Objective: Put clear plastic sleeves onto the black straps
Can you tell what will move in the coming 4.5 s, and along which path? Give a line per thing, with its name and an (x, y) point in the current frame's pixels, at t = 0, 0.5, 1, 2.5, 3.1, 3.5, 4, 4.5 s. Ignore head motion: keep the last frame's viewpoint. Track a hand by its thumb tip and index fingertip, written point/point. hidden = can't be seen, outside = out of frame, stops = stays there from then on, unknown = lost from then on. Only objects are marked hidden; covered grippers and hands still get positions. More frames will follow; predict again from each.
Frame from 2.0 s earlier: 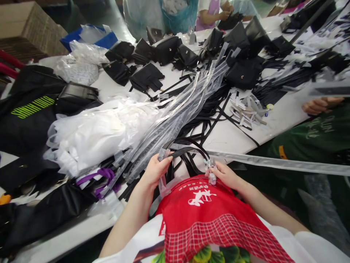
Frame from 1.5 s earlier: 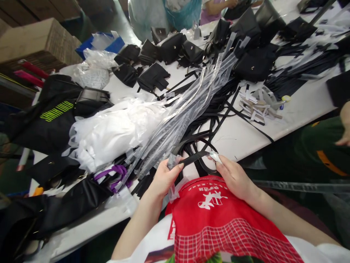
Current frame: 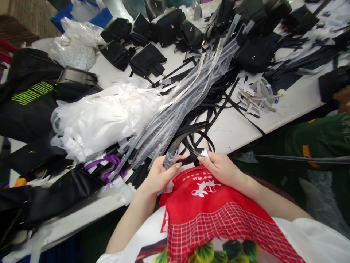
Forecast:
black strap: (189, 159) (190, 155) (190, 157) (192, 161) (194, 163) (188, 151) (188, 152) (175, 129)
clear plastic sleeve: (169, 172) (168, 169) (170, 162) (171, 164) (172, 165) (168, 168) (170, 167) (160, 170)
small white-wrapped thread snips: (204, 154) (208, 150) (208, 151) (210, 155) (212, 155) (207, 149) (203, 147) (229, 134)
left hand: (184, 165)/(184, 161) (182, 162)/(184, 159) (180, 163)/(185, 159) (179, 165)/(186, 162) (180, 167)/(185, 164) (182, 156)/(183, 153) (185, 155)/(186, 152) (156, 137)/(150, 146)
right hand: (199, 157)/(203, 166) (204, 152)/(206, 163) (202, 155)/(210, 166) (203, 161)/(213, 170) (205, 160)/(215, 170) (202, 154)/(206, 161) (198, 153)/(205, 160) (224, 139)/(222, 138)

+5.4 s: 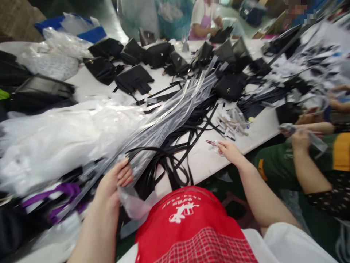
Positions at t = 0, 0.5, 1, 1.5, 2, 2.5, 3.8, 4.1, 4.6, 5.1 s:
black strap: (156, 151) (166, 143) (174, 135) (152, 170) (82, 233) (87, 251) (105, 249) outside outside outside
clear plastic sleeve: (134, 203) (152, 185) (168, 170) (128, 205) outside outside outside outside outside outside
small white-wrapped thread snips: (215, 145) (244, 103) hidden hidden hidden hidden hidden hidden hidden hidden
right hand: (218, 144)/(215, 144) (248, 103)/(246, 103) (234, 101)/(236, 101) (155, 160)/(141, 169) (73, 211)/(77, 230) (68, 225)/(57, 248) (94, 221)/(100, 226) (82, 225)/(98, 223) outside unknown

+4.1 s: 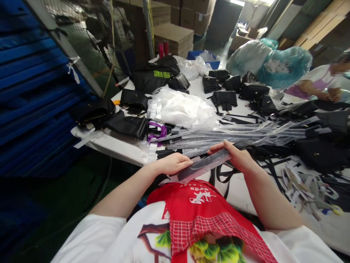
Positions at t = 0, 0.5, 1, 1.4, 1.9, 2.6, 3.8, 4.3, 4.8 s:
black strap: (208, 161) (199, 144) (154, 167) (157, 160) (172, 163) (177, 163) (176, 145) (182, 130) (187, 126)
clear plastic sleeve: (198, 168) (174, 176) (137, 200) (126, 203) (149, 190) (153, 189) (155, 173) (155, 175) (155, 181)
left hand: (194, 163)/(183, 171) (196, 155)/(188, 166) (159, 161)/(160, 171) (142, 172)/(145, 180) (155, 174)/(154, 181) (162, 172)/(163, 180) (164, 152)/(170, 163) (164, 147)/(170, 157) (169, 141)/(172, 153)
right hand: (224, 140)/(212, 149) (189, 141)/(182, 144) (153, 146)/(151, 156) (170, 128)/(170, 134) (189, 135)/(188, 137) (193, 134)/(191, 137) (181, 119)/(178, 122) (168, 124)/(160, 131) (174, 124)/(159, 135)

